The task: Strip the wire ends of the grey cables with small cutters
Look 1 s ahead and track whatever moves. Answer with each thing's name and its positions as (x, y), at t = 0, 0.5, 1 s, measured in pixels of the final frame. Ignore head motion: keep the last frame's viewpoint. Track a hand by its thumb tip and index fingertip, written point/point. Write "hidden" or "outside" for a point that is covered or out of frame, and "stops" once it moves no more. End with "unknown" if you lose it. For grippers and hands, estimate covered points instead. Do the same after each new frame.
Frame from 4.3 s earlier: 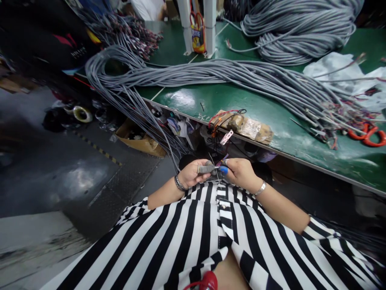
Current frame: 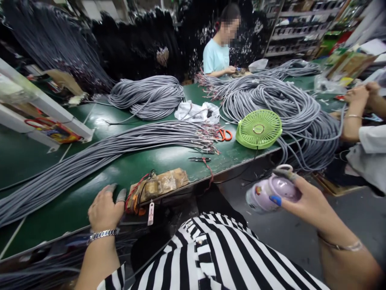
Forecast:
purple lidded drinking bottle: (271, 194) (229, 151) (230, 147)
right hand: (275, 194)/(274, 171) (226, 148)/(226, 127) (230, 152)/(243, 120)

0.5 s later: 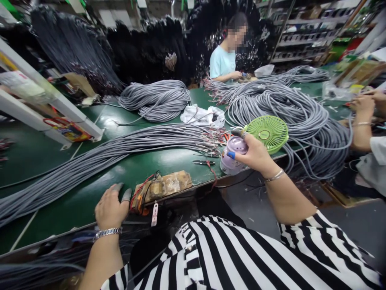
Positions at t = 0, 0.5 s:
right hand: (230, 153)/(231, 131) (234, 156)/(248, 126)

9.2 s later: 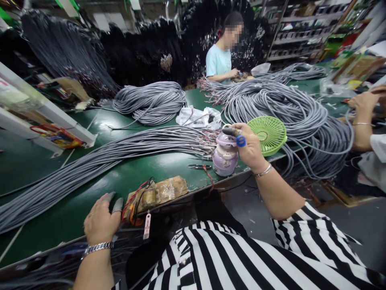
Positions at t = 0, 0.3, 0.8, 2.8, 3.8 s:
left hand: (119, 199)/(113, 194) (118, 200)/(113, 194) (119, 200)/(113, 194) (118, 200)/(114, 194) (63, 187)/(49, 180)
right hand: (241, 138)/(226, 130) (238, 147)/(224, 144) (217, 152)/(226, 129) (216, 194)/(216, 195) (201, 168)/(200, 167)

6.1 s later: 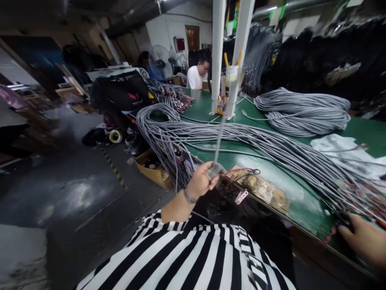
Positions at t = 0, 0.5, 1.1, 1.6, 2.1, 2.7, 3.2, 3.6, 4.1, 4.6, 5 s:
grey cable: (216, 164) (216, 201) (238, 222) (222, 225) (230, 227) (234, 225) (233, 226) (233, 226) (235, 233) (236, 233) (240, 240)
left hand: (221, 167)/(223, 172) (211, 209)/(208, 213) (208, 219)/(204, 222) (223, 233)/(225, 225) (225, 230)/(222, 229) (231, 228)/(232, 225) (232, 231)/(234, 227) (233, 232)/(234, 227) (235, 239)/(238, 235) (230, 237)/(231, 236) (224, 242)/(227, 245)

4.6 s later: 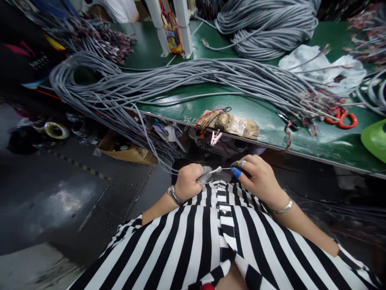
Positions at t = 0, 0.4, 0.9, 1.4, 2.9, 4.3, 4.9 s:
left hand: (209, 176)/(210, 175) (205, 181)/(208, 183) (206, 182)/(209, 184) (214, 180)/(210, 181) (209, 170)/(210, 170) (210, 179)/(212, 177) (212, 176)/(207, 178)
right hand: (235, 170)/(236, 170) (240, 173)/(239, 171) (231, 173)/(234, 177) (231, 176)/(231, 177) (223, 179)/(225, 180) (230, 173)/(231, 176) (232, 169)/(232, 166)

